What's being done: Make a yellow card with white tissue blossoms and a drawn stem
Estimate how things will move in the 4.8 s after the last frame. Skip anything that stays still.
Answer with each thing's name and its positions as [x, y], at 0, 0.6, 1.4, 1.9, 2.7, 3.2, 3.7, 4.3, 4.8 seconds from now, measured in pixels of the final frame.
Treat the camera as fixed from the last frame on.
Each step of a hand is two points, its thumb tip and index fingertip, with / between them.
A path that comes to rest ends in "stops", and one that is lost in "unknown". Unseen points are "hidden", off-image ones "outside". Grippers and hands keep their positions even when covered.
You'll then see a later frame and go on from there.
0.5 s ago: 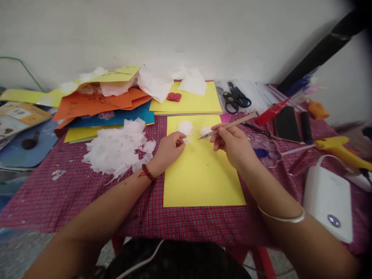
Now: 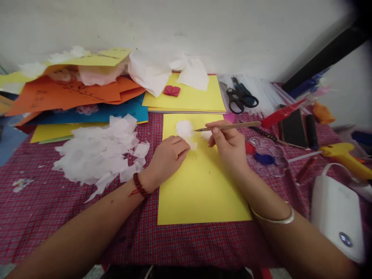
wooden stick with pointed tip: [228, 127] [220, 128] [215, 127] [211, 127] [218, 129] [214, 131] [226, 127] [222, 128] [236, 128]
left hand: [186, 149]/[189, 154] [188, 150]/[192, 154] [188, 149]/[191, 153] [187, 149]/[190, 154] [185, 149]/[186, 150] [186, 148]/[187, 152] [178, 136]/[185, 126] [181, 140]/[184, 139] [177, 136]/[181, 134]
right hand: [212, 127]/[207, 128] [208, 132]/[204, 136] [204, 133]/[201, 138] [201, 132]/[200, 139] [207, 132]/[204, 135] [203, 138]/[199, 138] [213, 128]/[210, 132] [213, 128]/[209, 133] [222, 126]/[218, 133]

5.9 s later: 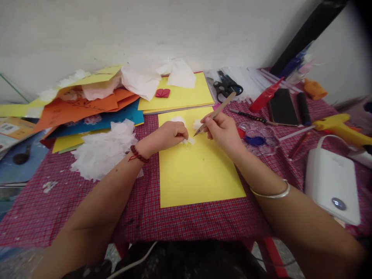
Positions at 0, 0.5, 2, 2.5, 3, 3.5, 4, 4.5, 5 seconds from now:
wooden stick with pointed tip: [214, 114] [207, 120] [204, 123] [207, 122] [203, 122] [212, 118] [217, 114] [219, 110] [220, 118]
small white tissue piece: hidden hidden hidden hidden hidden hidden hidden [128, 168] [123, 161]
left hand: [182, 137]/[186, 142] [181, 139]/[185, 143] [180, 142]/[184, 140] [181, 139]/[184, 141] [181, 140]/[184, 143] [175, 130]/[180, 130] [135, 173]/[137, 169] [124, 174]/[133, 166] [118, 165]/[124, 158]
right hand: [202, 116]/[203, 122] [196, 123]/[197, 127] [195, 127]/[194, 131] [197, 125]/[198, 130] [191, 127]/[193, 130] [201, 120]/[202, 122] [206, 121]/[205, 121] [206, 117]/[205, 117] [208, 125]/[207, 125]

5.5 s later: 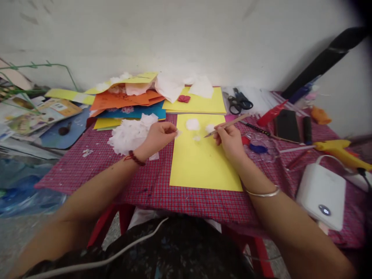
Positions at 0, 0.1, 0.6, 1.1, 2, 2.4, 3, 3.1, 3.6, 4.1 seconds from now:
wooden stick with pointed tip: [226, 126] [224, 126] [215, 130] [215, 130] [210, 129] [205, 131] [216, 125] [215, 126] stops
small white tissue piece: [178, 133] [185, 130] [192, 136] [193, 137] stops
left hand: [176, 133]/[177, 134] [181, 131]/[182, 132] [185, 137]/[188, 138] [186, 137]/[188, 141] [191, 141]/[192, 146] [190, 141]/[193, 144] [191, 138]/[192, 142] [192, 138]/[192, 140] [160, 136]/[162, 133] [156, 135]/[158, 138]
right hand: [215, 125]/[216, 128] [214, 127]/[213, 129] [205, 132]/[203, 133] [206, 132]/[204, 132] [203, 131]/[200, 133] [199, 134]/[197, 134] [206, 126]/[205, 131] [205, 127]/[204, 131] stops

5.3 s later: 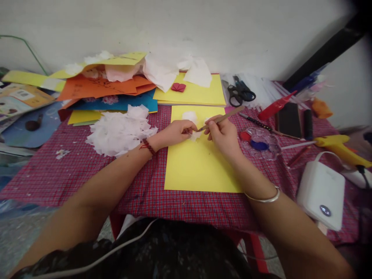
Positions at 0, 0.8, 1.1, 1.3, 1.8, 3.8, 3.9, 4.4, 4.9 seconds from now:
wooden stick with pointed tip: [221, 119] [210, 126] [209, 125] [223, 121] [210, 126] [234, 116] [235, 116] [237, 115] [239, 114]
left hand: [189, 135]/[196, 133] [193, 136]/[199, 130] [191, 132]/[197, 130] [188, 125]/[193, 122] [165, 142]/[168, 142] [197, 135]/[195, 142] [203, 136]/[202, 142] [200, 133]/[195, 139] [203, 136]/[202, 136]
right hand: [209, 121]/[207, 124] [201, 129]/[198, 130] [201, 129]/[199, 130] [209, 124]/[209, 127] [203, 124]/[204, 127] [222, 118]/[221, 121] [223, 116]/[222, 120] [225, 117]/[223, 121] [226, 115]/[225, 119]

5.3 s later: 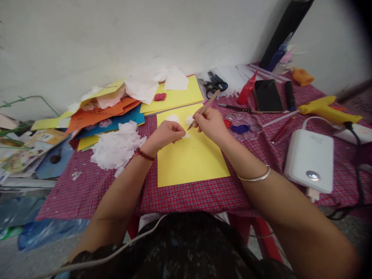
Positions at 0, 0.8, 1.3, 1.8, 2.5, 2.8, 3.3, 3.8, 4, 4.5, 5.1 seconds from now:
wooden stick with pointed tip: [203, 110] [195, 121] [195, 121] [197, 118] [196, 119] [199, 118] [206, 114] [191, 123] [191, 123] [193, 121] [189, 126]
small white tissue piece: [187, 135] [184, 136] [179, 134] [179, 134] [179, 134] [179, 134] [179, 134] [179, 134] hidden hidden hidden
small white tissue square: [136, 163] [136, 163] [136, 163] [136, 163] [136, 163] [136, 163] [139, 162] [160, 139] [170, 136] [177, 138] [178, 138]
left hand: [183, 136]/[183, 138] [182, 135]/[181, 139] [174, 130]/[175, 131] [173, 133]/[177, 133] [145, 143]/[149, 143] [132, 164]/[137, 163] [140, 163]/[132, 165] [160, 140]/[159, 140] [168, 136]/[167, 139] [173, 138]/[174, 139] [176, 137]/[176, 137]
right hand: [193, 114]/[194, 119] [189, 122]/[189, 125] [188, 124]/[188, 128] [188, 123]/[189, 125] [189, 124]/[188, 125] [191, 123]/[190, 124] [194, 118]/[195, 121] [182, 127]/[184, 129] [182, 125]/[184, 128] [183, 124]/[185, 126] [181, 131]/[181, 132]

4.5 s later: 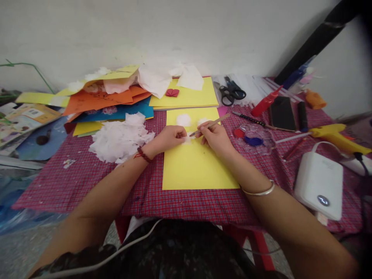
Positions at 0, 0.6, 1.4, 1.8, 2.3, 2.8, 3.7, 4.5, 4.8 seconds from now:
left hand: [184, 139]/[185, 141] [186, 138]/[186, 138] [182, 133]/[184, 134] [182, 134]/[185, 135] [180, 140]/[184, 138] [184, 141]/[184, 142] [177, 133]/[184, 131] [139, 136]/[141, 136] unknown
right hand: [198, 126]/[199, 129] [195, 133]/[194, 135] [202, 126]/[201, 129] [195, 129]/[196, 132] [199, 126]/[201, 129] [195, 129]/[196, 130] stops

